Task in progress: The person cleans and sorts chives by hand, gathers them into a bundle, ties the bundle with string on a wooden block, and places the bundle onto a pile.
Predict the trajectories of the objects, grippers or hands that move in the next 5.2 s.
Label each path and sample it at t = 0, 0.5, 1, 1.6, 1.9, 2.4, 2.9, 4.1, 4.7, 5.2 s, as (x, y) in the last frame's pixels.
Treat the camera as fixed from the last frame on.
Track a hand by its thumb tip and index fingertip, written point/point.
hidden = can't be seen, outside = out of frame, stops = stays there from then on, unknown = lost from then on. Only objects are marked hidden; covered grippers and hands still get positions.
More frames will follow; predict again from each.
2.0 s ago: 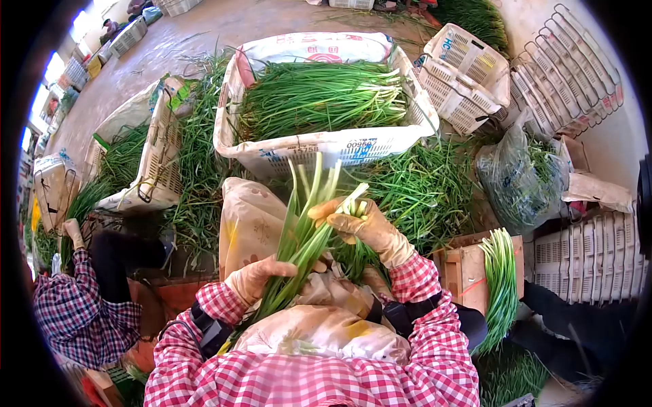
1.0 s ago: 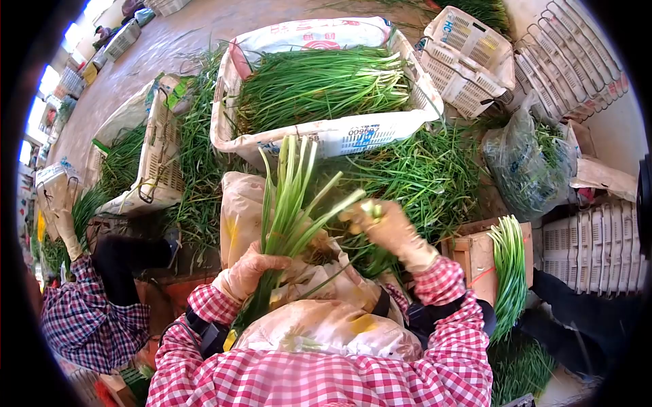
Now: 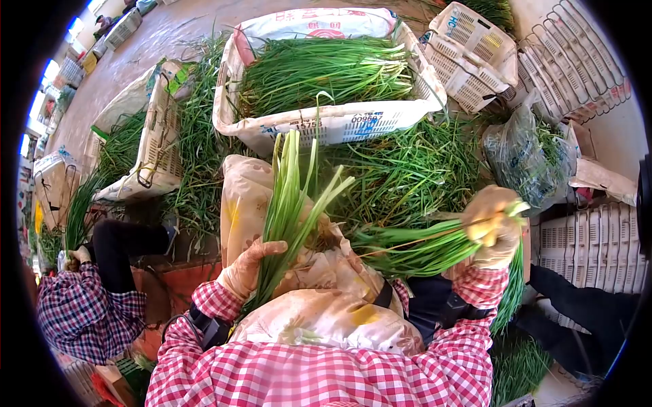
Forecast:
bunch of cleaned chives: (286, 219) (289, 210) (308, 225) (323, 246) (302, 223) (317, 234) (268, 225) (312, 207) (312, 217) (320, 222)
left hand: (280, 248)/(297, 238) (292, 256)/(298, 235) (305, 269)/(311, 247) (312, 278)/(317, 258) (302, 267)/(309, 253) (309, 277)/(327, 259) (270, 263)/(287, 256) (299, 237)/(310, 242) (298, 226)/(314, 233) (305, 238)/(315, 243)
right hand: (498, 220)/(493, 221) (389, 183)/(390, 182) (331, 226)/(341, 223) (344, 237)/(340, 231) (335, 238)/(338, 246) (366, 241)/(361, 244) (519, 127)/(512, 134) (350, 194)/(356, 187) (383, 163)/(382, 165) (340, 191)/(349, 182)

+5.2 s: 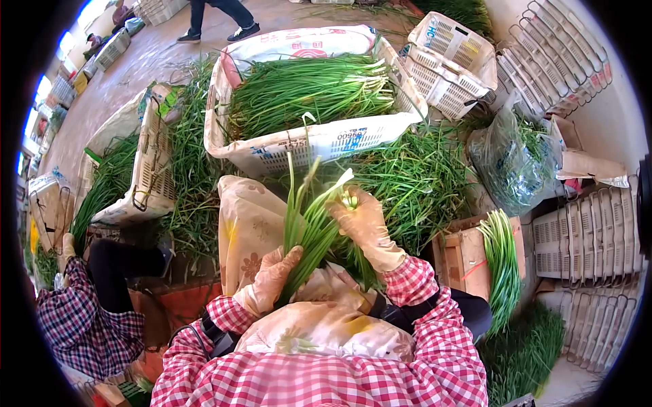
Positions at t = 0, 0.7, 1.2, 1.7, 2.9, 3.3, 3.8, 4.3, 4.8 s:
bunch of cleaned chives: (311, 234) (302, 235) (310, 247) (313, 247) (321, 218) (342, 229) (440, 236) (427, 220) (460, 194)
left hand: (298, 250)/(308, 255) (290, 249)/(299, 252) (293, 262)/(303, 261) (296, 264)/(305, 262) (310, 229)/(317, 232) (342, 203)/(348, 199) (355, 189)/(365, 191) (364, 213)/(361, 212) (314, 202)/(312, 179)
right hand: (328, 203)/(336, 194) (349, 199)/(350, 199) (357, 208)/(356, 200) (360, 206)/(363, 202) (351, 166)/(348, 165) (379, 176)/(374, 175) (442, 167)/(441, 162) (420, 144)/(417, 140) (502, 140)/(493, 142)

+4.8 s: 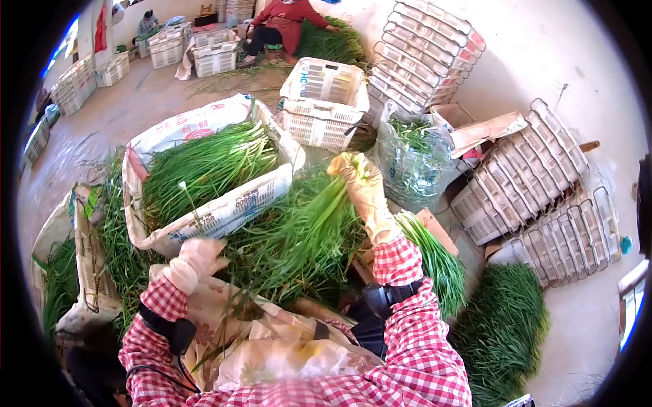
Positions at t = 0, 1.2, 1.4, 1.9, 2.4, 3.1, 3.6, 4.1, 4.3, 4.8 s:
bunch of cleaned chives: (324, 214) (269, 209) (281, 211) (277, 273) (275, 280) (284, 287) (275, 256) (287, 214) (294, 227) (326, 168)
left hand: (228, 264)/(221, 246) (274, 158)/(284, 151) (273, 161)/(287, 152) (267, 252)/(280, 195) (268, 233)/(275, 213) (289, 257)/(293, 224) (261, 196)/(269, 188) (312, 148)/(319, 141) (304, 151)/(311, 141) (419, 205)/(424, 192)
right hand: (342, 158)/(337, 163) (303, 208)/(316, 159) (281, 242)/(286, 176) (298, 245)/(273, 265) (291, 255)/(291, 250) (302, 235)/(290, 225) (326, 191)/(329, 189) (348, 79)/(321, 58) (328, 96)/(312, 73) (322, 197)/(362, 145)

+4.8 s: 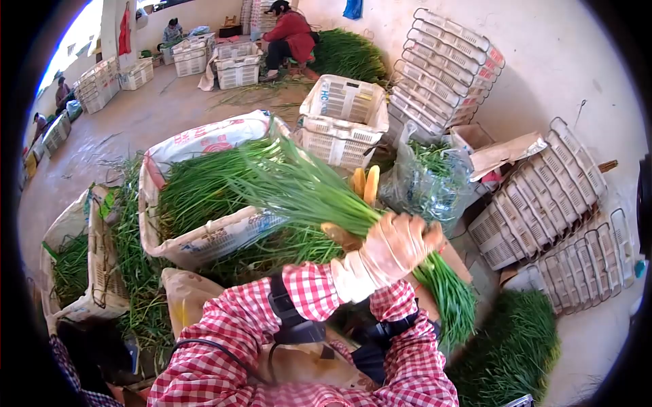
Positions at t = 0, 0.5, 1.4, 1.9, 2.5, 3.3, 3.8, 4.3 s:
bunch of cleaned chives: (331, 198) (475, 175) (443, 269) (441, 268) (447, 273) stops
left hand: (426, 240)/(432, 226) (474, 116)/(473, 110) (396, 221)/(400, 219) (439, 265)/(438, 256) (437, 265)/(447, 259) (443, 266)/(438, 262) (446, 256)/(449, 250) (400, 301)/(410, 305)
right hand: (326, 227)/(372, 172) (444, 199)/(464, 159) (427, 277)/(447, 262) (429, 279)/(447, 257) (425, 280)/(444, 261) (441, 247)/(442, 250) stops

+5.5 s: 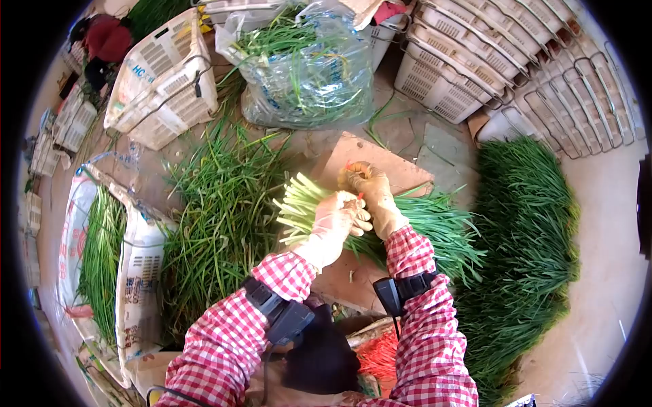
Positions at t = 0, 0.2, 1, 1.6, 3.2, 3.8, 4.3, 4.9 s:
bunch of cleaned chives: (375, 222) (375, 222) (349, 225) (340, 215) (339, 203) (336, 189) stops
bunch of untrimmed chives: hidden hidden hidden (98, 264) (101, 254) (62, 295) hidden (99, 369)
left hand: (356, 200)/(362, 202) (356, 197)/(360, 200) (347, 198)/(350, 176) (109, 262)/(95, 252) (102, 257)/(97, 240) unknown
right hand: (348, 173)/(346, 171) (361, 186)/(358, 181) (369, 209)/(371, 199) (371, 206)/(382, 215) (379, 203)/(387, 204) unknown

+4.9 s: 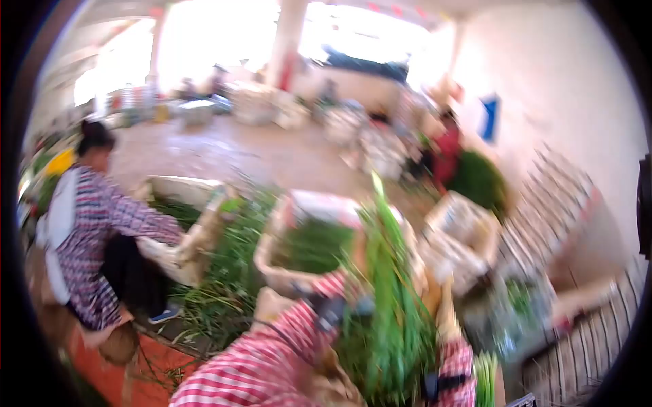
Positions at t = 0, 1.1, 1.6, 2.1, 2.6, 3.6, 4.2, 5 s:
bunch of untrimmed chives: (389, 290) (416, 280) (435, 280) (421, 291) (435, 297) (374, 306) (329, 315) (315, 357)
left hand: (361, 232)/(378, 222) (323, 284)/(346, 283) (351, 366)/(354, 353) (350, 344)/(347, 336) (341, 325)/(341, 327) (347, 321)/(368, 331) (328, 324)/(331, 330) (274, 387)/(288, 378)
right hand: (450, 278)/(423, 270) (459, 278)/(455, 263) (458, 250)/(457, 248) (455, 270)/(457, 272) (471, 273)/(472, 270) (406, 324)/(404, 303) (330, 374)/(332, 356) (393, 313)/(378, 310)

